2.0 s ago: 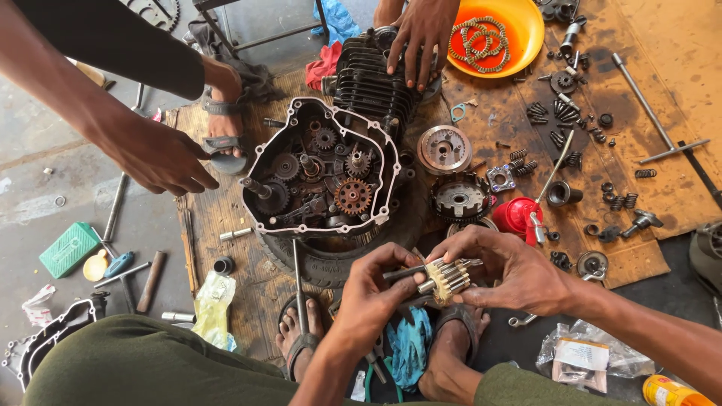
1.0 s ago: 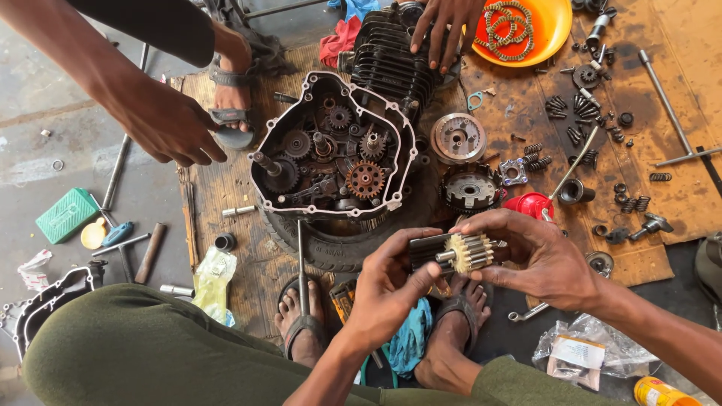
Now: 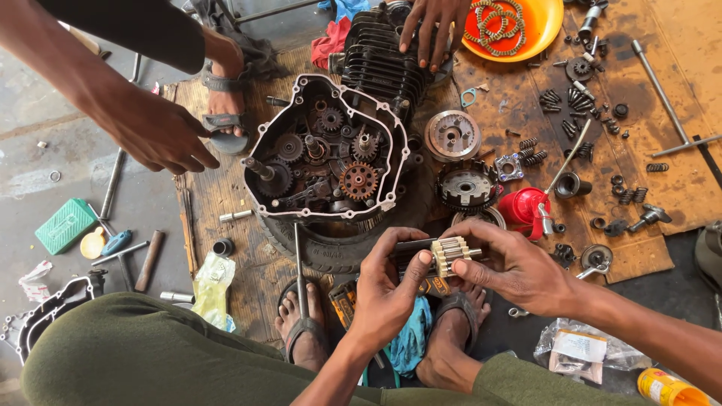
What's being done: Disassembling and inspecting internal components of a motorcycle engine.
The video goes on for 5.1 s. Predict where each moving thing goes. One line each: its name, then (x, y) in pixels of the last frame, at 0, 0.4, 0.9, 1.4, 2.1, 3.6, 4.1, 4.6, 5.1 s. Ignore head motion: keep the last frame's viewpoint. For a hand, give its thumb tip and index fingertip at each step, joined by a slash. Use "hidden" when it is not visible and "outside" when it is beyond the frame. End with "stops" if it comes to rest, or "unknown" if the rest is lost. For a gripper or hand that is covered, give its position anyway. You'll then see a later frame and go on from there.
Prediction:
left hand: (428, 254)/(427, 239) (423, 255)/(431, 238) (423, 257)/(430, 241) (430, 258)/(429, 243) (433, 256)/(430, 243) (428, 255)/(430, 243) (422, 252)/(425, 244) (408, 243)/(415, 246) (410, 242)/(418, 244)
right hand: (458, 267)/(441, 246) (464, 263)/(446, 244) (464, 268)/(447, 237) (459, 273)/(444, 241) (456, 273)/(444, 239) (456, 276)/(445, 240) (456, 278)/(446, 242) (451, 284)/(440, 246) (454, 274)/(442, 245)

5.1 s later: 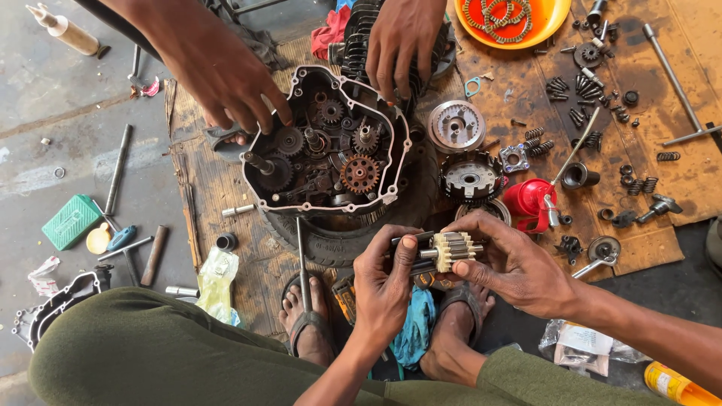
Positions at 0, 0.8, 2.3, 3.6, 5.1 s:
left hand: (413, 236)/(421, 238) (415, 235)/(420, 239) (417, 272)/(411, 240) (427, 247)/(424, 235) (418, 240)/(422, 238)
right hand: (458, 268)/(446, 239) (463, 269)/(448, 239) (468, 266)/(447, 239) (452, 259)/(438, 235) (445, 262)/(434, 229)

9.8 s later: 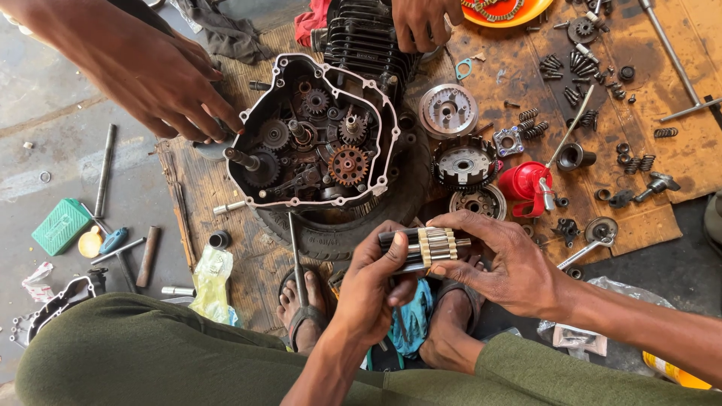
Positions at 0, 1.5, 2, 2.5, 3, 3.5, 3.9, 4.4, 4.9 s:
cream plastic gear with metal shaft and black rods: (426, 247) (428, 246) (427, 247) (429, 248) (429, 234) (423, 250) (454, 307) (457, 293) (454, 294)
left hand: (398, 232)/(412, 247) (400, 228)/(410, 252) (400, 228)/(412, 251) (412, 236)/(418, 248) (422, 251)/(412, 227) (396, 234)/(421, 221) (426, 307)/(441, 274) (429, 286)/(440, 276) (433, 295)/(440, 266)
right hand: (436, 273)/(428, 228) (438, 272)/(428, 225) (437, 278)/(429, 226) (438, 274)/(428, 227) (448, 246)/(430, 206) (427, 307)/(429, 212) (468, 350)/(470, 277) (500, 342)/(462, 271) (497, 330)/(472, 263)

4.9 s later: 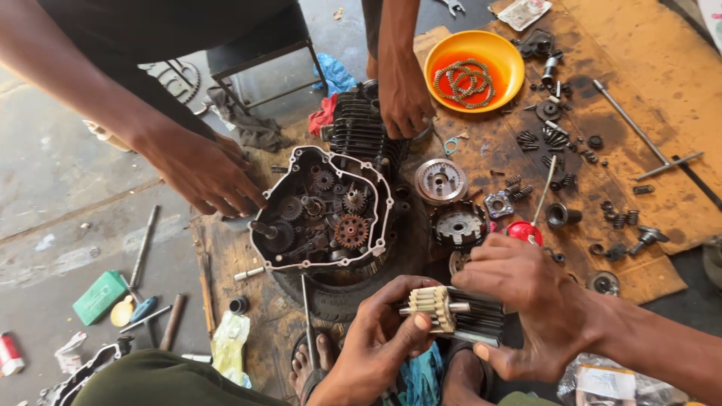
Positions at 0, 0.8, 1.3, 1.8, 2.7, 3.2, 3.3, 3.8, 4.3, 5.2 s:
cream plastic gear with metal shaft and black rods: (451, 314) (455, 308) (450, 307) (444, 299) (428, 328) (432, 322) (432, 322) (442, 311) stops
left hand: (432, 312)/(438, 291) (435, 302)/(442, 292) (424, 298)/(436, 291) (416, 290)/(431, 281) (385, 319)/(420, 297) (393, 315)/(420, 289) (393, 311)/(418, 287) (406, 302)/(426, 288) (409, 297)/(422, 294) (409, 290)/(417, 297)
right hand: (491, 345)/(464, 285) (470, 344)/(463, 290) (471, 343)/(460, 289) (461, 331)/(449, 295) (431, 376)/(442, 298) (437, 366)/(444, 290) (439, 364)/(442, 289) (449, 349)/(447, 296) (445, 345)/(445, 298) (443, 344)/(445, 293)

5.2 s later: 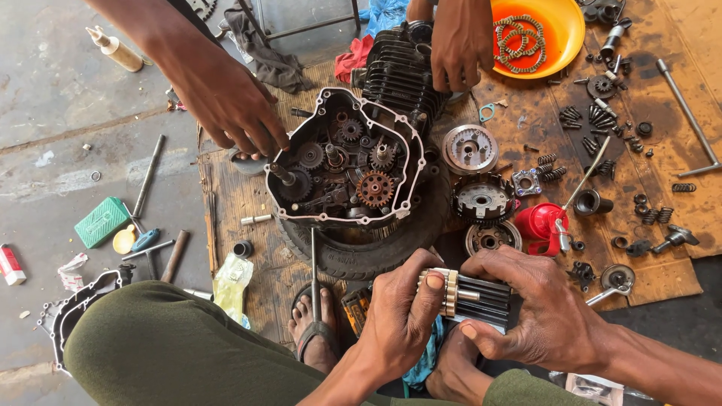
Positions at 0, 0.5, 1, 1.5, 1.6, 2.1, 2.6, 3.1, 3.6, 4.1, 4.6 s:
cream plastic gear with metal shaft and black rods: (464, 297) (464, 296) (462, 296) (464, 295) (464, 294) (464, 293) (465, 294) (465, 285) (469, 274) stops
left hand: (441, 271)/(443, 279) (441, 269)/(442, 282) (440, 264)/(440, 284) (440, 259)/(437, 287) (439, 258)/(437, 287) (440, 257)/(440, 284) (444, 260)/(445, 288) (434, 260)/(446, 273) (449, 292)/(445, 249) (448, 284)/(443, 251) (447, 280)/(443, 254)
right hand: (465, 330)/(471, 278) (466, 330)/(470, 278) (463, 329)/(470, 278) (459, 330)/(467, 277) (459, 327)/(467, 278) (461, 324)/(467, 274) (452, 322)/(458, 278) (466, 313)/(467, 282) (483, 288)/(460, 275) (478, 296)/(462, 280) (474, 304)/(464, 274)

